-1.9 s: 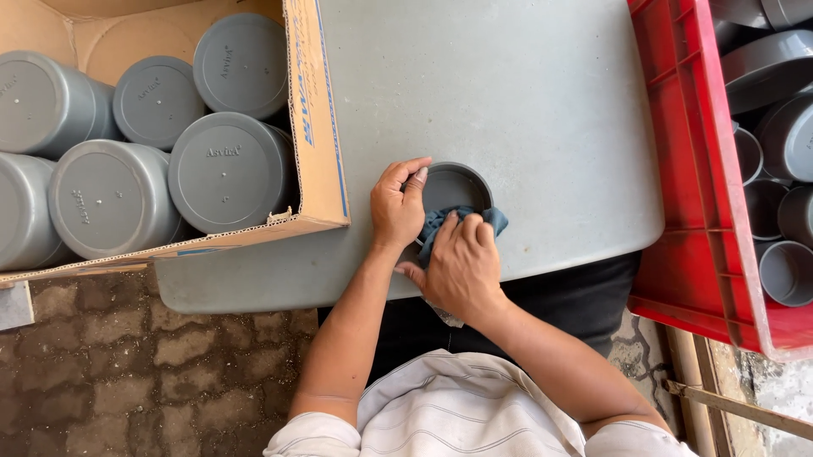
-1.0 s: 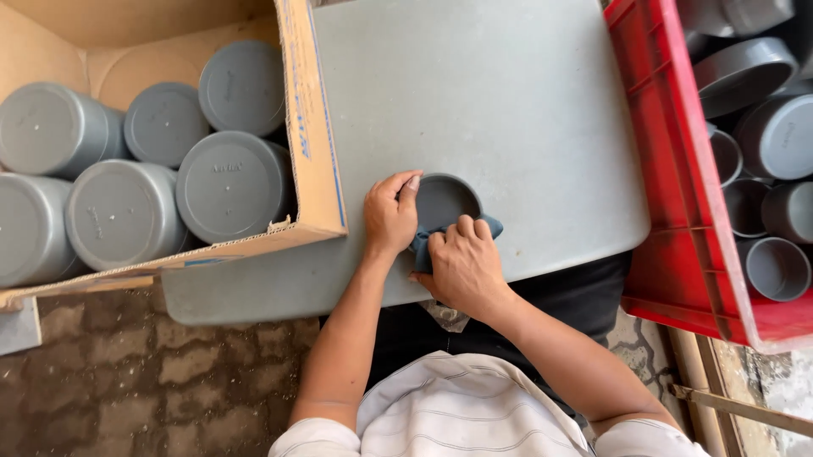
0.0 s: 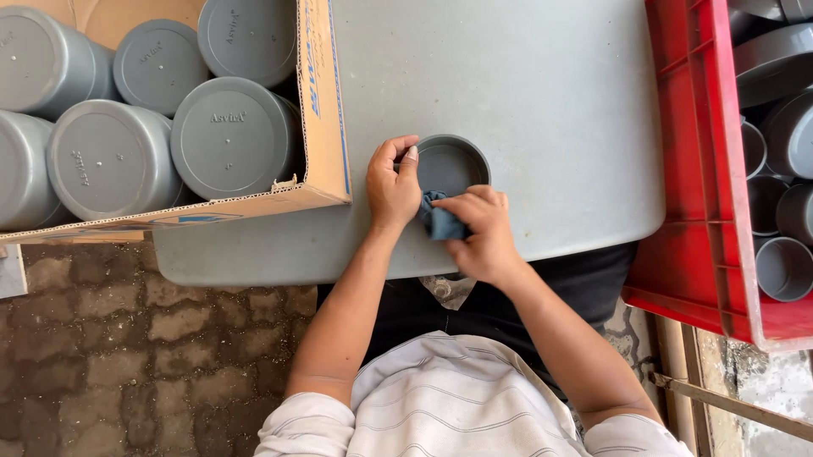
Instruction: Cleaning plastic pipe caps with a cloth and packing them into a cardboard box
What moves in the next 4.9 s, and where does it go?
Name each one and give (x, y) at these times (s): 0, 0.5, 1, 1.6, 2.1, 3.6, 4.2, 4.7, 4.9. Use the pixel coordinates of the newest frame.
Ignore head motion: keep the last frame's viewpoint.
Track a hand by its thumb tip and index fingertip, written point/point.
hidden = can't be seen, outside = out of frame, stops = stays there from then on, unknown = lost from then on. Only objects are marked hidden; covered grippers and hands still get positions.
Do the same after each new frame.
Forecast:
gray plastic pipe cap: (447, 176) (442, 136) (455, 78) (462, 150) (448, 122) (88, 9) (148, 60) (131, 53) (127, 50)
dark blue cloth: (443, 218) (505, 176) (503, 107) (473, 104) (348, 76) stops
left hand: (410, 149)/(415, 140) (389, 132)/(387, 109) (407, 84)/(393, 62) (463, 169)/(444, 117) (473, 172)/(430, 109) (79, 71)/outside (100, 84)/(70, 56) (98, 74)/(63, 31) (87, 76)/(62, 28)
right hand: (451, 237)/(434, 206) (505, 139)/(491, 107) (522, 55)/(515, 38) (482, 80)/(480, 68) (481, 97)/(487, 70) (94, 47)/outside (144, 73)/outside (108, 42)/outside (83, 31)/outside

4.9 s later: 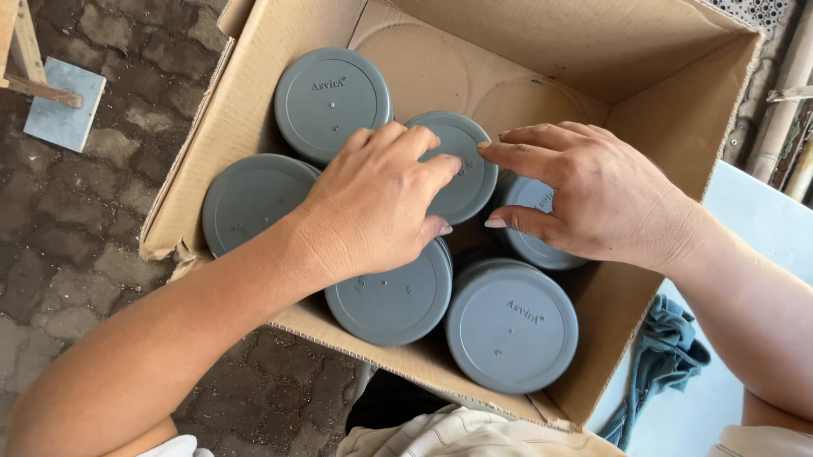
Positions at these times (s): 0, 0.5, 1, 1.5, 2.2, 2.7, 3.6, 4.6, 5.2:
dark blue cloth: (661, 355) (661, 355) (661, 355) (661, 355) outside (650, 382) (706, 413) (727, 379) (727, 379)
left hand: (440, 227)/(446, 174) (530, 362)/(549, 301) outside outside/(677, 420) outside (679, 453)/(713, 440) outside outside outside
right hand: (491, 223)/(483, 151) (568, 320)/(584, 257) outside outside/(709, 451) outside outside/(706, 439) outside outside outside

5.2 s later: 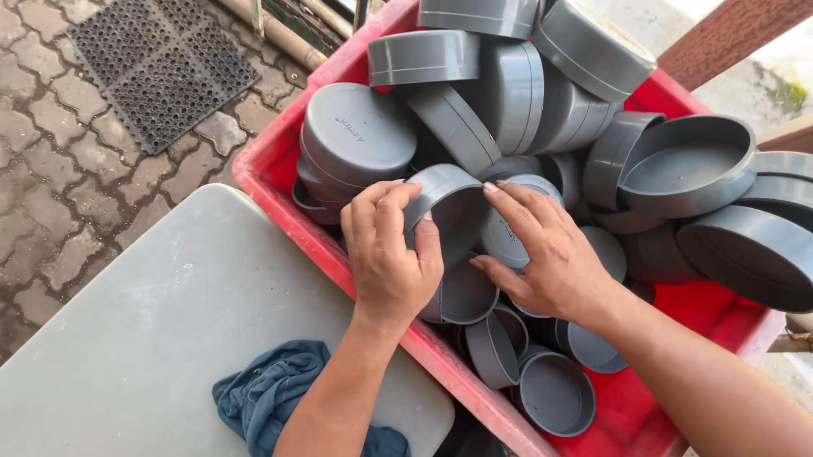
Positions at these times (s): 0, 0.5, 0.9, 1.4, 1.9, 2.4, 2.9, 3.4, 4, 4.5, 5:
dark blue cloth: (282, 396) (282, 396) (282, 396) (282, 396) (282, 396) (282, 396) (282, 396) (282, 396) (300, 407) stops
gray plastic pipe cap: (445, 213) (480, 233) (492, 242) (485, 247) (481, 314) outside outside outside stops
left hand: (420, 216)/(420, 186) (442, 234)/(437, 177) (456, 221)/(435, 244) (451, 236)/(424, 178) outside/(367, 375) outside outside outside outside outside outside
right hand: (477, 261)/(483, 190) (485, 315)/(491, 203) (498, 256)/(527, 165) (477, 333)/(473, 215) (476, 434)/(476, 296) outside outside outside outside outside outside

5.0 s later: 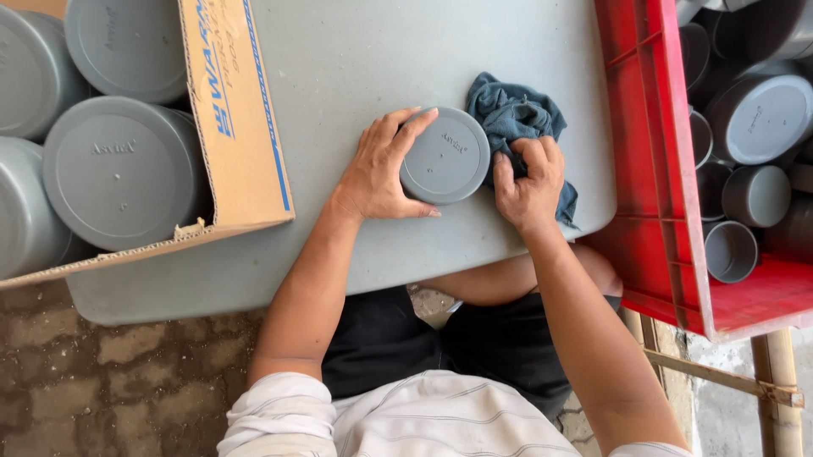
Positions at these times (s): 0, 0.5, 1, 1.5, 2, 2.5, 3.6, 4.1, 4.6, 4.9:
dark blue cloth: (517, 124) (520, 126) (519, 123) (519, 155) (494, 161) (487, 176) (482, 180) (478, 186) (496, 170) (490, 187)
gray plastic pipe cap: (443, 155) (442, 154) (440, 153) (448, 154) (438, 164) (438, 157) (428, 172) (432, 157) (436, 172) (433, 174)
left hand: (437, 216)/(436, 112) (439, 217)/(432, 112) (435, 218)/(417, 95) (432, 222)/(434, 106) (415, 221)/(435, 122) (434, 225)/(443, 128) (428, 173)/(446, 142) (419, 157)/(438, 123) (421, 156)/(432, 149) (422, 161)/(430, 149)
right hand: (502, 154)/(510, 155) (502, 151)/(508, 150) (497, 156)/(508, 152) (539, 164)/(534, 165) (475, 164)/(487, 143) (454, 184)/(469, 169) (440, 203)/(451, 186) (434, 199)/(442, 197) (461, 169)/(471, 161) (455, 189)/(461, 180)

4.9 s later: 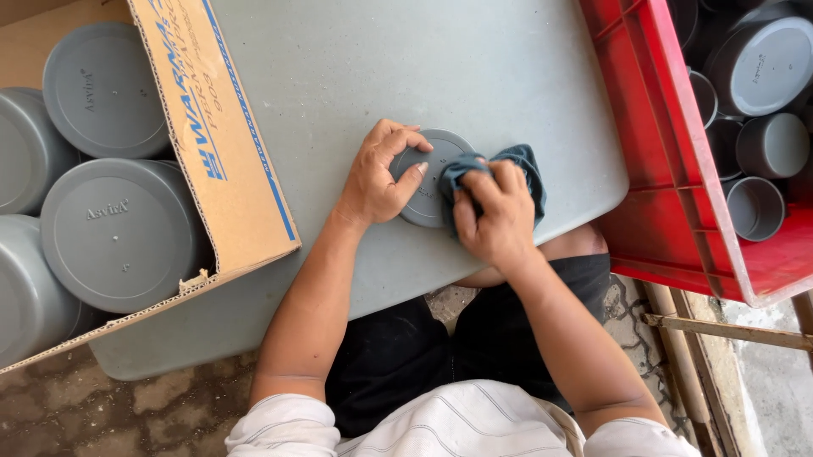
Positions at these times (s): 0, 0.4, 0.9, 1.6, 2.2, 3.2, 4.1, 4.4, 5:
dark blue cloth: (495, 182) (492, 187) (492, 174) (493, 165) (500, 180) (480, 186) (487, 174) (489, 207) (484, 196)
left hand: (421, 167)/(428, 153) (420, 160)/(438, 144) (417, 159)/(436, 141) (428, 173)/(438, 140) (420, 183)/(433, 154) (418, 182)/(419, 150) (422, 191)/(424, 162) (412, 183)/(423, 165) (406, 179)/(426, 159)
right hand: (459, 189)/(464, 180) (444, 206)/(443, 176) (453, 184)/(450, 160) (461, 141)/(458, 122) (451, 192)/(449, 170) (445, 188)/(447, 173) (465, 140)/(466, 132) (452, 213)/(453, 194) (443, 196)/(448, 180)

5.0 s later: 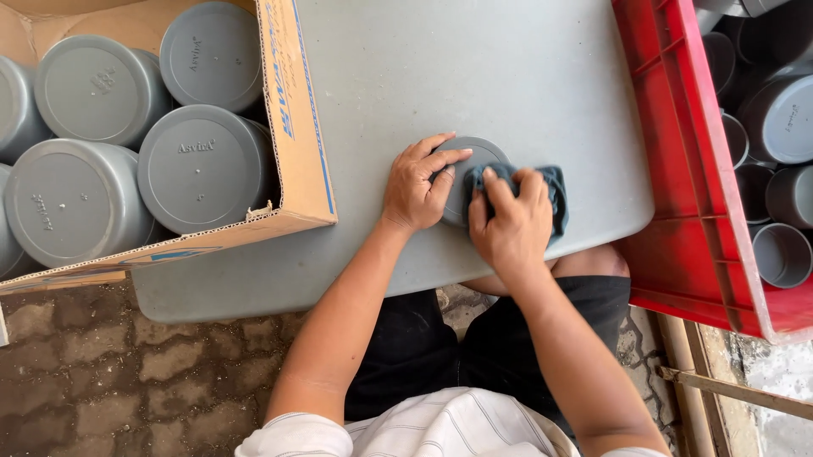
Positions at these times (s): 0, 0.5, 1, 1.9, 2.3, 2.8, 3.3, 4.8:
dark blue cloth: (518, 194) (528, 186) (524, 199) (531, 203) (527, 199) (519, 213) (520, 198) (531, 215)
gray plastic pipe cap: (469, 182) (472, 190) (475, 190) (473, 189) (475, 185) (474, 182) (471, 181) (476, 207)
left hand: (448, 170)/(469, 154) (464, 182)/(475, 156) (462, 188)/(459, 174) (460, 177)/(476, 154) (462, 185)/(461, 169) (459, 175)/(466, 160) (453, 173)/(466, 161) (468, 236)/(456, 201)
right hand: (479, 190)/(487, 176) (490, 169)/(500, 155) (501, 168)/(508, 158) (484, 193)/(498, 177) (501, 164)/(511, 161) (481, 197)/(492, 192) (476, 198)/(485, 184) (493, 197)/(500, 179)

